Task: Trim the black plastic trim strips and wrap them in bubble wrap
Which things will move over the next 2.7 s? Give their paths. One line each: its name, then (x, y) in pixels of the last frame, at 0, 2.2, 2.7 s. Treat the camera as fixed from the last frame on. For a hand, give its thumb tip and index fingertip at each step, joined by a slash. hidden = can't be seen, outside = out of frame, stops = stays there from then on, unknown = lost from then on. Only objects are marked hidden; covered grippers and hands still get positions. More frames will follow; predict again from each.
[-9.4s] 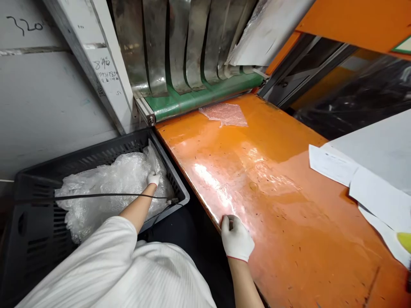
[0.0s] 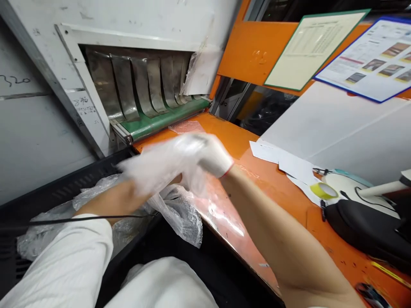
clear bubble wrap sleeve: (168, 167) (211, 186) (220, 186)
right hand: (173, 166)/(164, 150) (210, 197)/(202, 204) (213, 202)/(209, 210)

